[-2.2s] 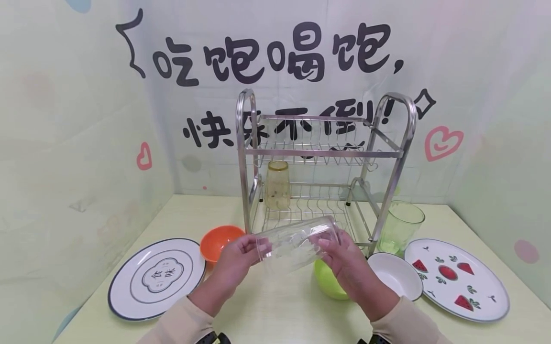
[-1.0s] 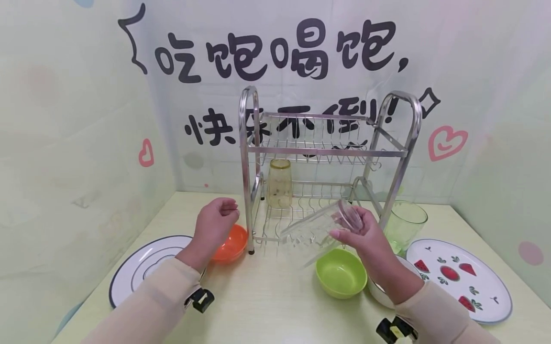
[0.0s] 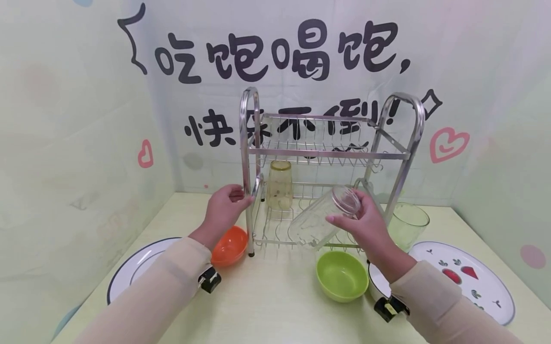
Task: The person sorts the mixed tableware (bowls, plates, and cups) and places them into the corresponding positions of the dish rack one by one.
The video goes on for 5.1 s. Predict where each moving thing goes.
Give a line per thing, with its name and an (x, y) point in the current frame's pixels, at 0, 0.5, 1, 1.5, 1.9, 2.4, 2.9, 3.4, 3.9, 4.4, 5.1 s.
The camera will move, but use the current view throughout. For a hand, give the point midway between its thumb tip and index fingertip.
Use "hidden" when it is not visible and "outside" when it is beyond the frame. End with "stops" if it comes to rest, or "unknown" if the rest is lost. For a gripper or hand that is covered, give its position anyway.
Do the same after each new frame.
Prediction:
clear plastic cup: (325, 218) (325, 214) (323, 210) (319, 209) (315, 211) (313, 211) (312, 210) (312, 210) (312, 210) (312, 208) (313, 205)
right hand: (331, 203) (329, 200) (326, 196) (317, 195) (311, 198) (307, 198) (307, 195) (306, 196) (308, 204) (310, 207) (309, 203)

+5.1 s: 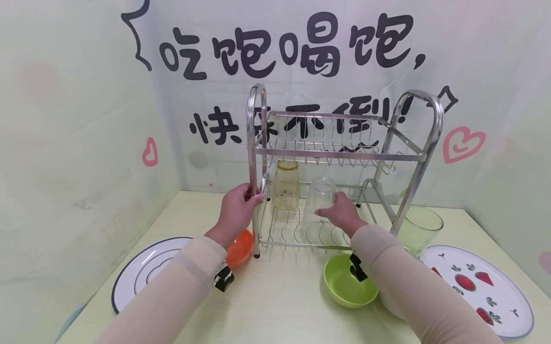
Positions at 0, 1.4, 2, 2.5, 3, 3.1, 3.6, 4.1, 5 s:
clear plastic cup: (320, 206) (320, 194) (318, 189) stops
right hand: (317, 204) (315, 194) (316, 191) (316, 189) (315, 187) (315, 187) (316, 186) (316, 187) (320, 184)

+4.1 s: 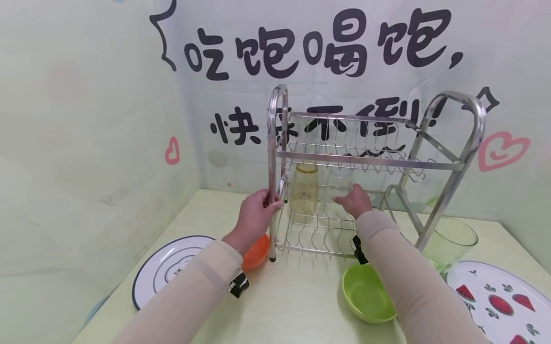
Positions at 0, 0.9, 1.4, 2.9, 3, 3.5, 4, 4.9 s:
left hand: (274, 203) (271, 203) (267, 214) (278, 243) (279, 244) (285, 248) (293, 253) (307, 261)
right hand: (336, 191) (340, 189) (345, 197) (380, 237) (384, 239) (416, 237) (446, 231) (461, 217)

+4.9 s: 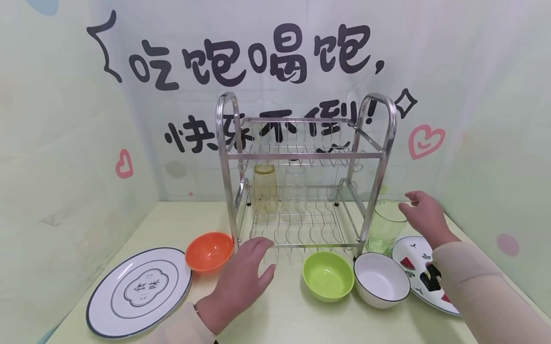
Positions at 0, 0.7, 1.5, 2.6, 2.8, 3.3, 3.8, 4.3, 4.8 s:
green translucent cup: (385, 228) (385, 228) hidden (399, 217) (401, 217) (403, 221) (397, 229) (383, 236) (362, 242)
left hand: (267, 255) (268, 258) (265, 258) (263, 258) (262, 256) (262, 255) (260, 253) (259, 250) (263, 244)
right hand: (395, 199) (395, 212) unknown

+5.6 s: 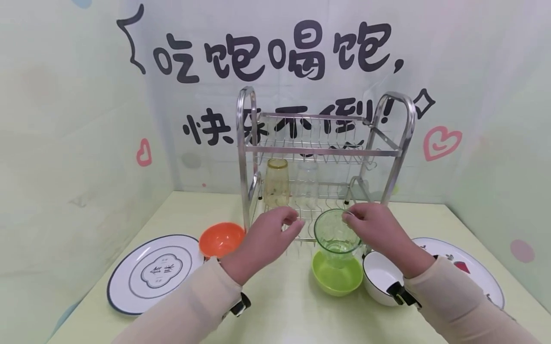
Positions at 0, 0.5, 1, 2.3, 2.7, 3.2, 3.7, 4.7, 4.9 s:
green translucent cup: (337, 236) (326, 237) (319, 240) (301, 241) (298, 241) (295, 236) (290, 225) (294, 222) (295, 224)
left hand: (295, 220) (302, 228) (294, 235) (280, 233) (273, 232) (265, 227) (259, 219) stops
right hand: (335, 218) (322, 220) (315, 224) (300, 224) (316, 218) (324, 225) (318, 222) (312, 210) (313, 209)

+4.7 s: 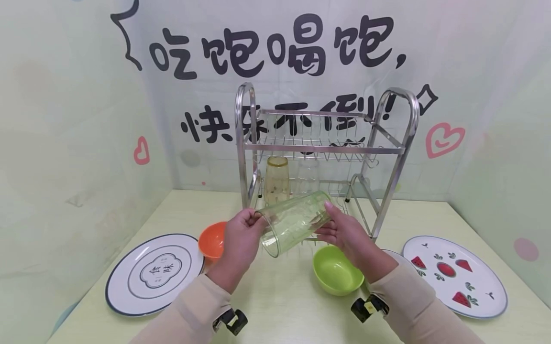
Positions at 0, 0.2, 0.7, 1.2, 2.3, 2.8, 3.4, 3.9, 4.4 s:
green translucent cup: (294, 222) (296, 223) (301, 225) (303, 225) (307, 223) (310, 221) (318, 219) (327, 217) (332, 209)
left hand: (259, 219) (263, 220) (268, 223) (269, 225) (270, 225) (265, 225) (249, 215) (236, 205) (234, 198)
right hand: (313, 209) (314, 208) (317, 203) (318, 203) (321, 205) (328, 201) (334, 200) (341, 197) (344, 191)

